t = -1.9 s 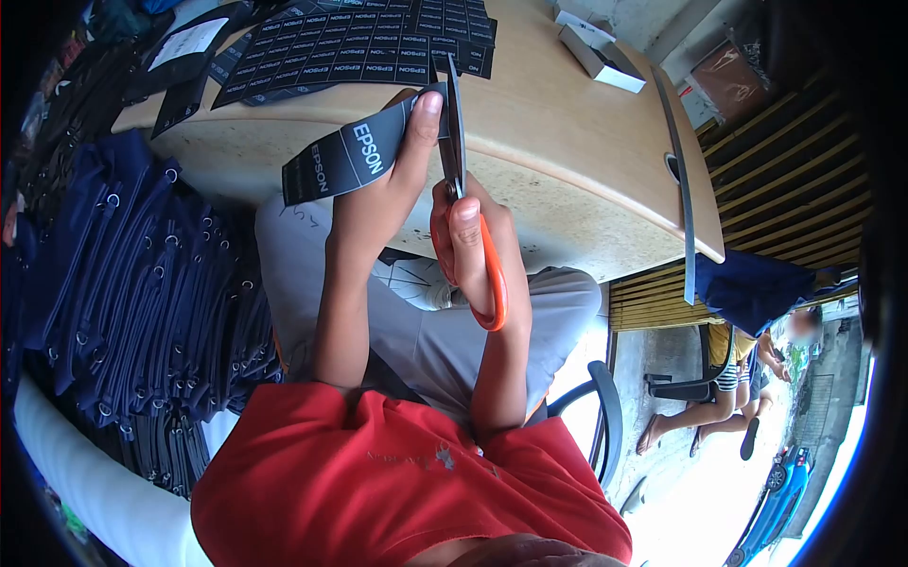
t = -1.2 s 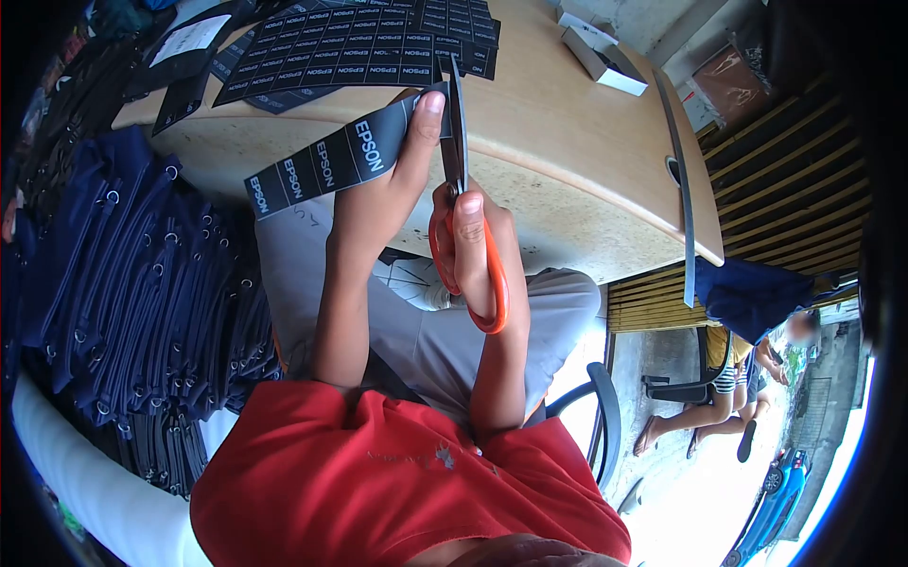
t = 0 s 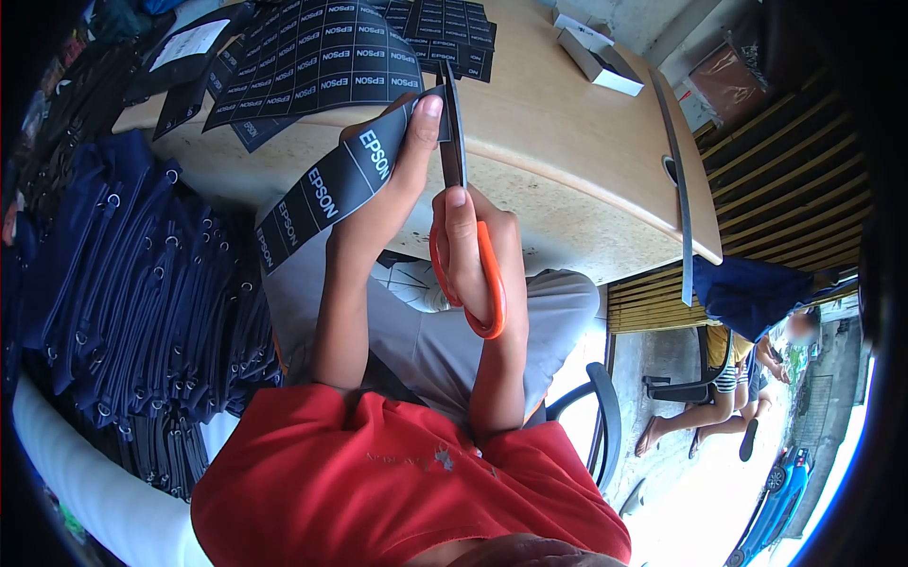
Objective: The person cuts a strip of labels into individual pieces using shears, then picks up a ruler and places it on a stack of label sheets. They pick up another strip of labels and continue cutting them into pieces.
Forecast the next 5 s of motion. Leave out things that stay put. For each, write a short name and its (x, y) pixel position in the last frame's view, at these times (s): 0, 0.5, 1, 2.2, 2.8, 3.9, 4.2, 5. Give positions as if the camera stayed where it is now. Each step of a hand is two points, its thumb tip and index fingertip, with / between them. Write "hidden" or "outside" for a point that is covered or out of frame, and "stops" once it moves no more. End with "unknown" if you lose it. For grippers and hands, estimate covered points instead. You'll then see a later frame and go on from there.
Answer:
orange-handled shears: (461, 198) (540, 199) (430, 172) (521, 82) (517, 92) stops
black EPSON label strip: (348, 173) (346, 253) (127, 137) hidden (179, 252) (227, 145) (355, 40) (324, 17)
bunch of black EPSON label sheets: (315, 64) (315, 64) (167, 118) (162, 163) (141, 166) outside outside outside
large black EPSON label sheet: (443, 34) (443, 34) (443, 34) (443, 34) (443, 34) (443, 34) (364, 31) (385, 60)
left hand: (438, 107)/(434, 137) (431, 161)/(406, 172) (165, 180)/(167, 166) (152, 189)/(151, 165) (157, 199)/(162, 181) (230, 107)/(244, 92) (357, 41)/(358, 29) (319, 29)/(314, 31)
right hand: (452, 187)/(447, 234) (571, 179)/(517, 190) (438, 134)/(405, 163) (542, 104)/(520, 80) (187, 156)/(146, 149) outside outside unknown

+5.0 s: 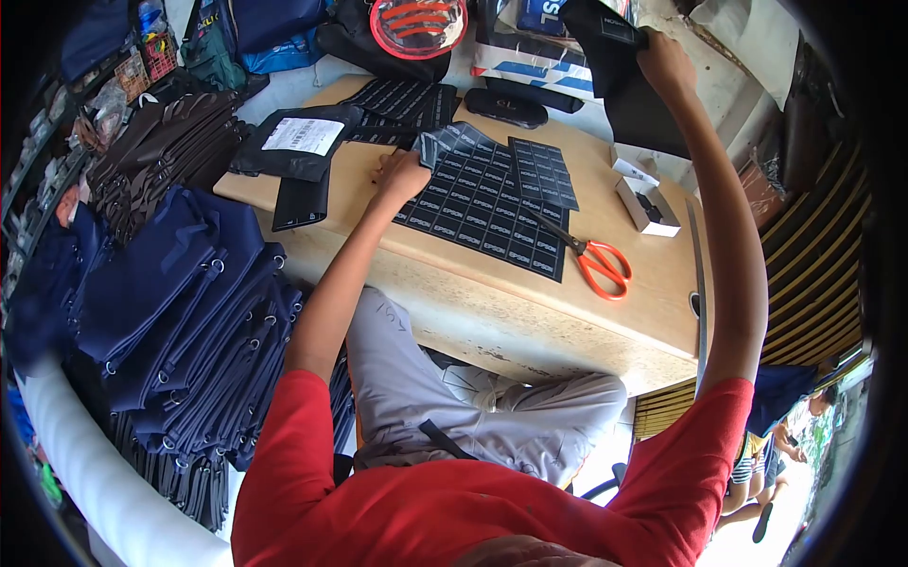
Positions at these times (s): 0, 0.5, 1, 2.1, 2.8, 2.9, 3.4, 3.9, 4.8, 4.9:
orange-handled shears: (583, 251) (583, 251) (583, 251) (583, 251) (590, 250) (591, 256) (644, 283) (657, 287) stops
black EPSON label strip: (430, 147) (369, 157) (378, 203) (388, 229) (466, 244) (473, 239) (517, 247) (516, 242) (471, 229) (433, 264)
bunch of black EPSON label sheets: (624, 71) (603, 56) (593, 65) (531, 185) (520, 192) stops
large black EPSON label sheet: (482, 206) (483, 207) (489, 212) (493, 246) stops
long steel ruler: (701, 291) (701, 291) (701, 291) (701, 291) (701, 291) (701, 291) (701, 291) (700, 300) (550, 227) (523, 238)
left hand: (427, 160)/(419, 157) (411, 153)/(397, 163) (419, 195)/(402, 191) (413, 191)/(402, 194) (471, 208)/(484, 194) (476, 204)/(486, 191) (503, 200)/(518, 194) (502, 193)/(518, 185) (477, 190)/(480, 180) (459, 219)/(470, 217)
right hand: (646, 49)/(640, 33) (617, 39)/(610, 17) (594, 55)/(597, 27) (565, 218)/(552, 183) (587, 271)/(613, 233) (587, 278)/(604, 240) (646, 304)/(653, 274) (698, 335)/(708, 329) (579, 357)/(590, 334) (557, 348)/(569, 323)

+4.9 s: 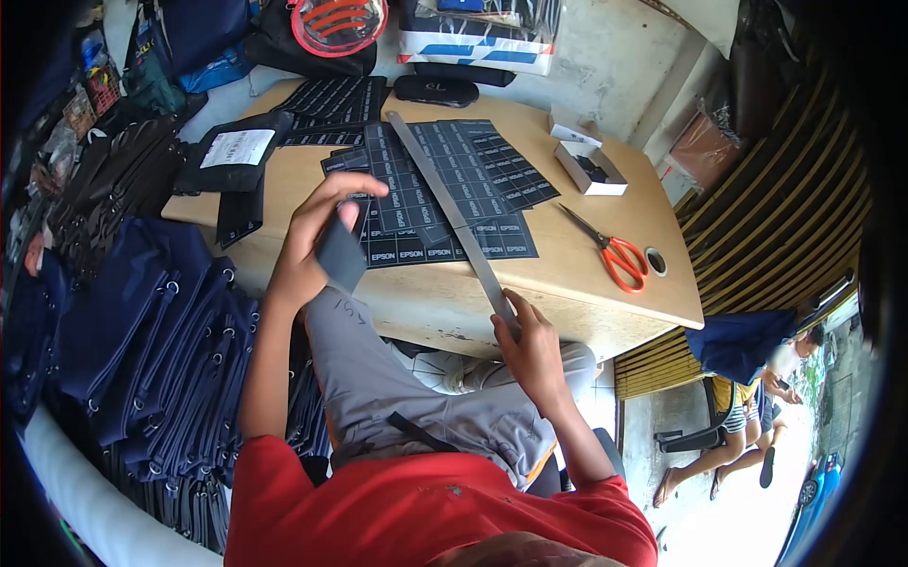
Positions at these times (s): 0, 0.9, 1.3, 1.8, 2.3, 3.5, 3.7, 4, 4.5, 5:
black EPSON label strip: (342, 252) (385, 399) (427, 301) (462, 249) (440, 470) (301, 391) (352, 364) (575, 350) (550, 322) (554, 283)
left hand: (358, 204)/(375, 200) (369, 420)/(407, 441) (436, 311)/(445, 311) (432, 200)/(485, 199) (409, 404)/(426, 400) (287, 362)/(297, 377) (353, 324)/(353, 346) (578, 335)/(574, 330) (528, 287)/(518, 297) (582, 316)/(564, 292)
right hand: (501, 321)/(511, 294) (522, 319)/(517, 304) (488, 308)/(480, 319) (475, 285)/(460, 293) (548, 344)/(553, 331) (606, 391)/(607, 381) (607, 348)/(599, 343) (565, 386)/(570, 343) (567, 344)/(575, 351) (580, 321)/(584, 314)

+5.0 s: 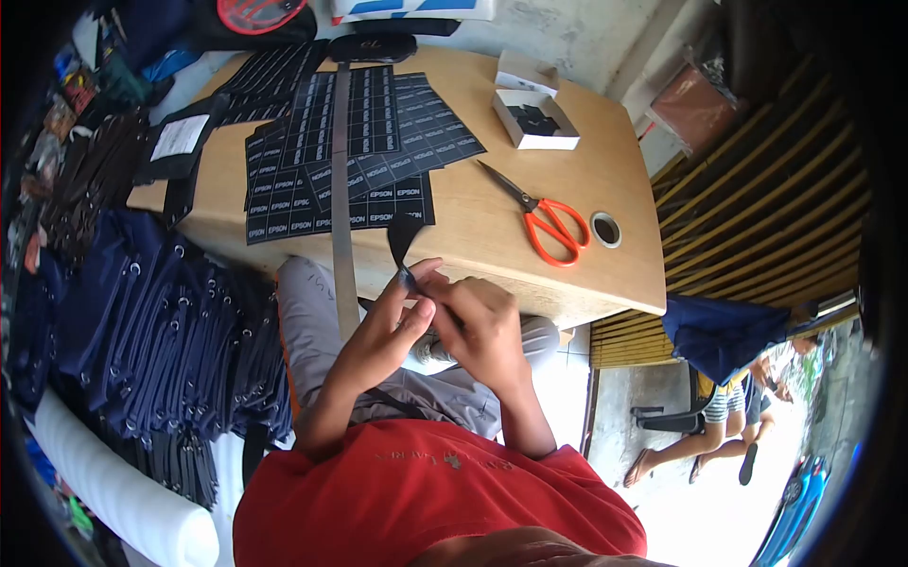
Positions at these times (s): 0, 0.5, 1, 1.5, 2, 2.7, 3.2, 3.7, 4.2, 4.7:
orange-handled shears: (536, 210) (536, 210) (536, 210) (540, 211) (567, 247) (549, 168) (511, 98) (521, 99) (513, 109) (502, 110)
black EPSON label strip: (404, 262) (349, 267) (381, 244) (463, 176) (491, 159) (512, 128) (470, 96) (474, 100) (453, 103) (447, 104)
left hand: (429, 303)/(434, 269) (343, 249)/(370, 266) (366, 251)/(380, 267) (453, 174)/(446, 182) (481, 158)/(475, 166) (495, 122)/(493, 132) (459, 91)/(453, 83) (479, 150)/(480, 155) (472, 131)/(472, 114) (453, 91)/(455, 111)
right hand: (437, 306)/(437, 300) (412, 273)/(419, 262) (416, 226)/(414, 247) (546, 226)/(558, 213) (551, 271)/(582, 248) (512, 170)/(533, 157) (485, 97)/(500, 85) (494, 93)/(511, 85) (489, 101)/(502, 93) (476, 105)/(490, 97)

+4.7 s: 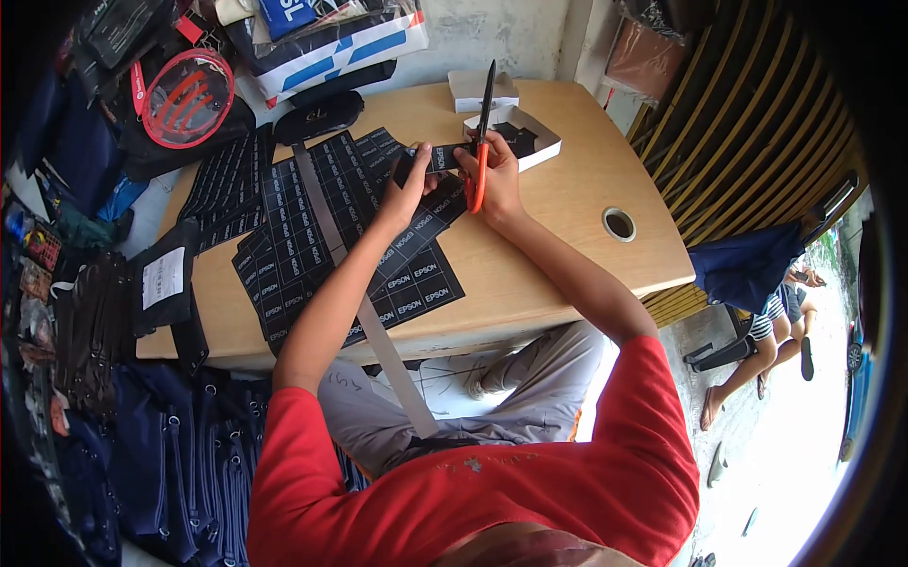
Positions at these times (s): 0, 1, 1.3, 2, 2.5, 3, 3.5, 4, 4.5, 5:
orange-handled shears: (481, 145) (458, 155) (438, 172) (436, 183) (439, 180) (434, 187) stops
black EPSON label strip: (426, 160) (389, 128) (357, 118) (359, 115) (352, 113) (359, 115) (384, 127) (392, 134) stops
left hand: (427, 144)/(437, 164) (390, 123)/(408, 151) (375, 118)/(381, 135) (363, 114)/(384, 138) (352, 113)/(364, 144) (355, 116)/(370, 135) (390, 126)/(400, 141) (406, 131)/(411, 141) stops
right hand: (457, 152)/(467, 137) (442, 153)/(443, 155) (421, 180)/(424, 175) (421, 185)/(425, 200) (434, 174)/(432, 193) (422, 187)/(434, 195) (425, 187)/(433, 196) (433, 179)/(433, 199) (427, 186)/(432, 198) (427, 186)/(435, 202)

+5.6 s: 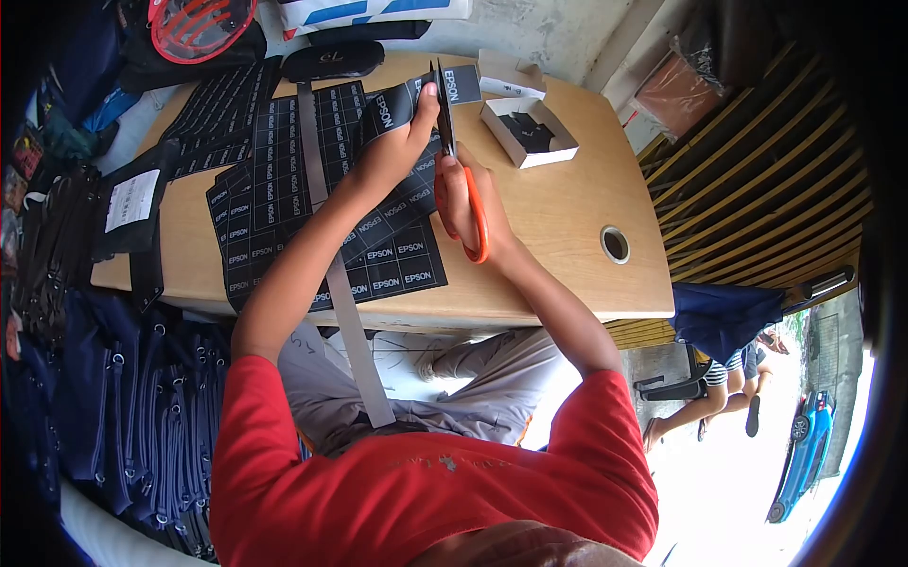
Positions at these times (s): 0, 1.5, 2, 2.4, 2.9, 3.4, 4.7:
orange-handled shears: (453, 162) (454, 161) (455, 160) (503, 134) (592, 124) (610, 137) (521, 131)
black EPSON label strip: (417, 94) (398, 103) (395, 101) (401, 97) (420, 123) hidden (452, 152)
small black label piece: hidden hidden hidden hidden (487, 179) (491, 180) (472, 127)
left hand: (438, 95)/(436, 105) (436, 94)/(434, 107) (434, 89)/(433, 110) (435, 93)/(429, 109) (449, 128)/(426, 152) (490, 181)/(465, 178) (462, 120)/(473, 135)
right hand: (445, 157)/(443, 177) (446, 159)/(444, 185) (451, 156)/(449, 179) (498, 119)/(488, 148) (600, 109)/(571, 124) (629, 123)/(593, 124) (488, 133)/(502, 115)

